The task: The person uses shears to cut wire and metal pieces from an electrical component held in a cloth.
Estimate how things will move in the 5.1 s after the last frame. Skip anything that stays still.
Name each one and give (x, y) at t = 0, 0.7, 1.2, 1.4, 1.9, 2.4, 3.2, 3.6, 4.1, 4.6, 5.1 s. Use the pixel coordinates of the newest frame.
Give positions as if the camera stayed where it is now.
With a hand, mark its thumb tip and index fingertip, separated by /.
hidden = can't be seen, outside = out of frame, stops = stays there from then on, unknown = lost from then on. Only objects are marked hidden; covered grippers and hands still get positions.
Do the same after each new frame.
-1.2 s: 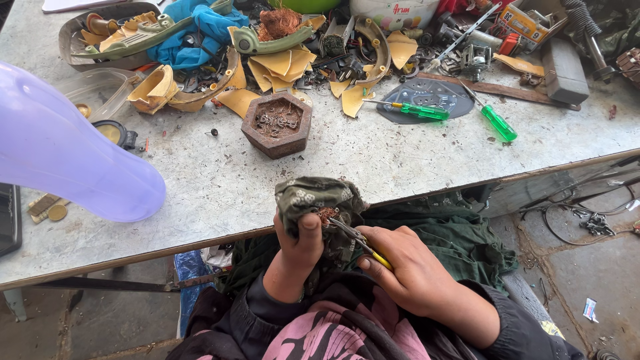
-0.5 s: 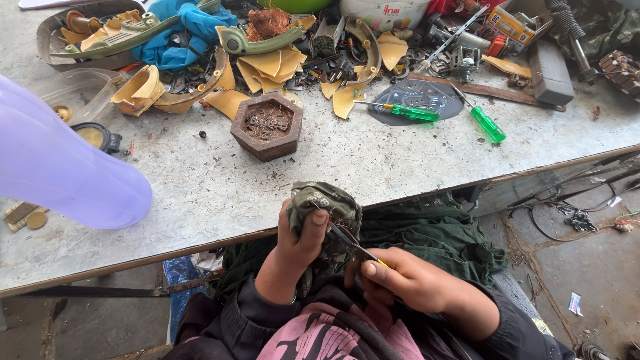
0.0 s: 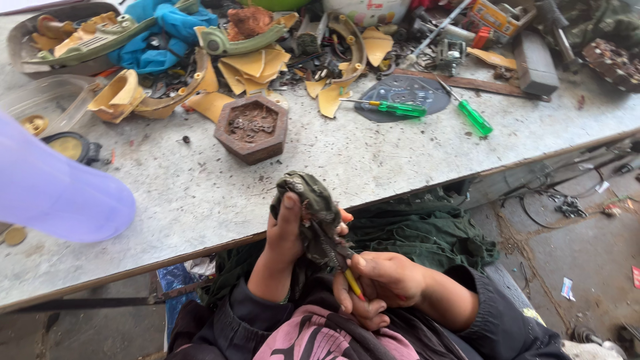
yellow-handled shears: (347, 272) (350, 246) (354, 244) (356, 245) (353, 256) (356, 255) (348, 246) (354, 244) (362, 248) (357, 257) (381, 219)
olive patterned cloth wrapped around copper-wired component: (312, 213) (309, 204) (312, 208) (312, 213) (316, 217) (317, 210) (314, 209) (316, 213) (336, 211) (320, 205) (293, 209)
left hand: (287, 196)/(325, 197) (272, 191)/(319, 180) (305, 214)/(314, 202) (328, 228)/(323, 208) (321, 230)/(337, 221) (299, 187)/(337, 197) (290, 208)/(318, 203) (310, 220)/(325, 202) (324, 216)/(352, 208) (282, 185)/(331, 184) (256, 182)/(289, 171)
right hand: (358, 254)/(350, 310) (347, 268)/(341, 268) (341, 270)/(353, 239) (342, 272)/(355, 245) (354, 276)/(363, 295) (353, 264)/(360, 299) (342, 274)/(345, 268) (339, 266)/(352, 235) (357, 274)/(361, 286) (364, 284)/(348, 296) (376, 238)/(353, 219)

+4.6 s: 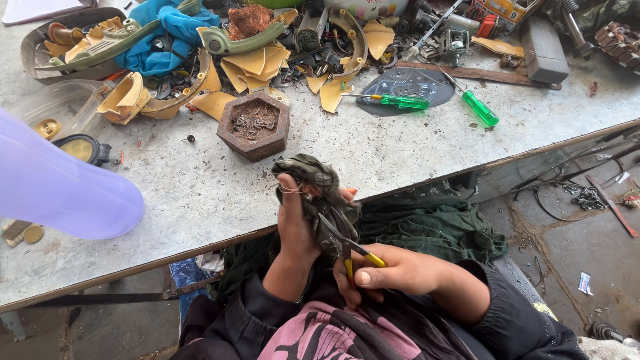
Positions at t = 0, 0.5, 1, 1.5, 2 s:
yellow-handled shears: (350, 248) (375, 211) (367, 146) (410, 136) (410, 136)
olive patterned cloth wrapped around copper-wired component: (319, 198) (292, 202) (303, 195) (324, 170) (323, 199)
left hand: (280, 179)/(330, 178) (253, 177)/(287, 165) (311, 181)/(299, 166) (343, 180)/(321, 149) (306, 196)/(292, 158)
right hand: (361, 275)/(347, 288) (373, 230)/(351, 212) (356, 159)/(375, 120) (350, 199)/(338, 141) (333, 207)/(322, 166)

